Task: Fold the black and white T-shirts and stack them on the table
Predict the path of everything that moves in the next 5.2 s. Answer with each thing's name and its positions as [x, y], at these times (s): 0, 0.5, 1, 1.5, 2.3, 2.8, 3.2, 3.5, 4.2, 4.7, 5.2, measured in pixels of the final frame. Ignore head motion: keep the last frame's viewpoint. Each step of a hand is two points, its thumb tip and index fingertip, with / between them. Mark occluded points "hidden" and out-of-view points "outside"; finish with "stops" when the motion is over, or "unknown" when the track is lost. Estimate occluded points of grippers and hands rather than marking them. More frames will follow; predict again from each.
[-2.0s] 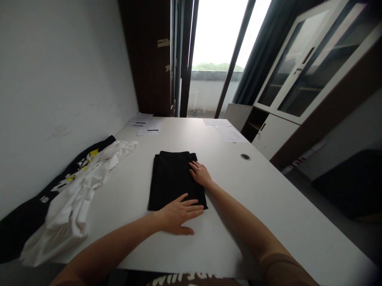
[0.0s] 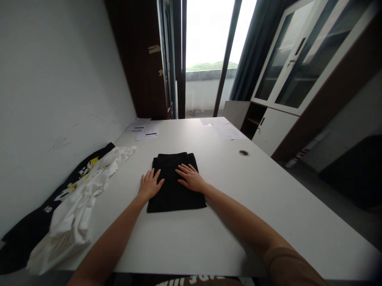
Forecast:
folded plain black T-shirt: [175, 180] [175, 180] [175, 180] [175, 180] [175, 180] [175, 180] [175, 180] [176, 181] [175, 181] [220, 163] [243, 161]
left hand: [163, 179]/[159, 170] [157, 176]/[155, 169] stops
right hand: [178, 181]/[175, 171] [176, 186]/[172, 179] [176, 190]/[171, 187] [173, 200]/[171, 200] [168, 211]/[163, 214] [169, 201]/[166, 203] [190, 169]/[191, 167] [190, 173]/[193, 167] [191, 172]/[186, 164] [233, 154]/[228, 149] [262, 157]/[264, 155]

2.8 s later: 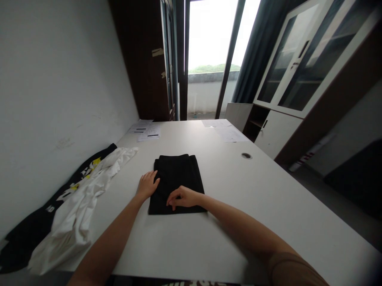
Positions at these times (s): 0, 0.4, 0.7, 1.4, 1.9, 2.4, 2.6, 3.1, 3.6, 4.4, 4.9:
folded plain black T-shirt: [177, 182] [177, 182] [177, 183] [176, 183] [222, 166] [245, 163] [245, 163] [250, 163] [254, 162] stops
left hand: [158, 178]/[157, 171] [158, 178]/[157, 171] [158, 179]/[158, 171] [156, 176]/[154, 169] [157, 177]/[155, 169] [158, 178]/[155, 170] [158, 179]/[156, 169] [158, 179]/[156, 170] [158, 179]/[156, 170] [146, 174]/[147, 173] [114, 175]/[109, 172]
right hand: [170, 203]/[167, 205] [191, 171]/[192, 169] [191, 175]/[194, 169] [193, 174]/[188, 166] [235, 157]/[229, 151] [264, 160]/[267, 158] [266, 167]/[273, 166] [274, 167]/[273, 164] [231, 169]/[234, 163] [197, 170]/[197, 164] [192, 171]/[191, 166]

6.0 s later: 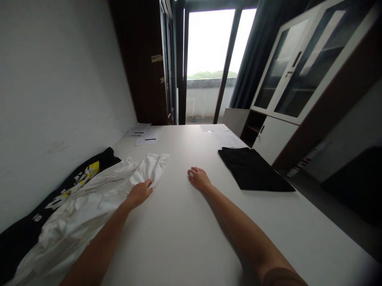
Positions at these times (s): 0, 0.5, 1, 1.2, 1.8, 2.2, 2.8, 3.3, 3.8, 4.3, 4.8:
white T-shirt: [100, 200] [115, 200] stops
left hand: [151, 188]/[152, 185] [169, 193]/[172, 191] [145, 187]/[149, 183] [143, 185]/[146, 181] [142, 184]/[144, 179] [142, 184]/[145, 179] [142, 184]/[145, 179] [143, 184]/[146, 178] [142, 182]/[144, 179] [141, 182]/[140, 176] [142, 182]/[141, 177]
right hand: [190, 177]/[188, 172] [190, 176]/[189, 173] [189, 176]/[189, 173] [190, 175]/[189, 175] [190, 174]/[188, 175] [188, 176]/[189, 178] [188, 176]/[189, 179] [170, 189]/[168, 186] [175, 187]/[173, 186] stops

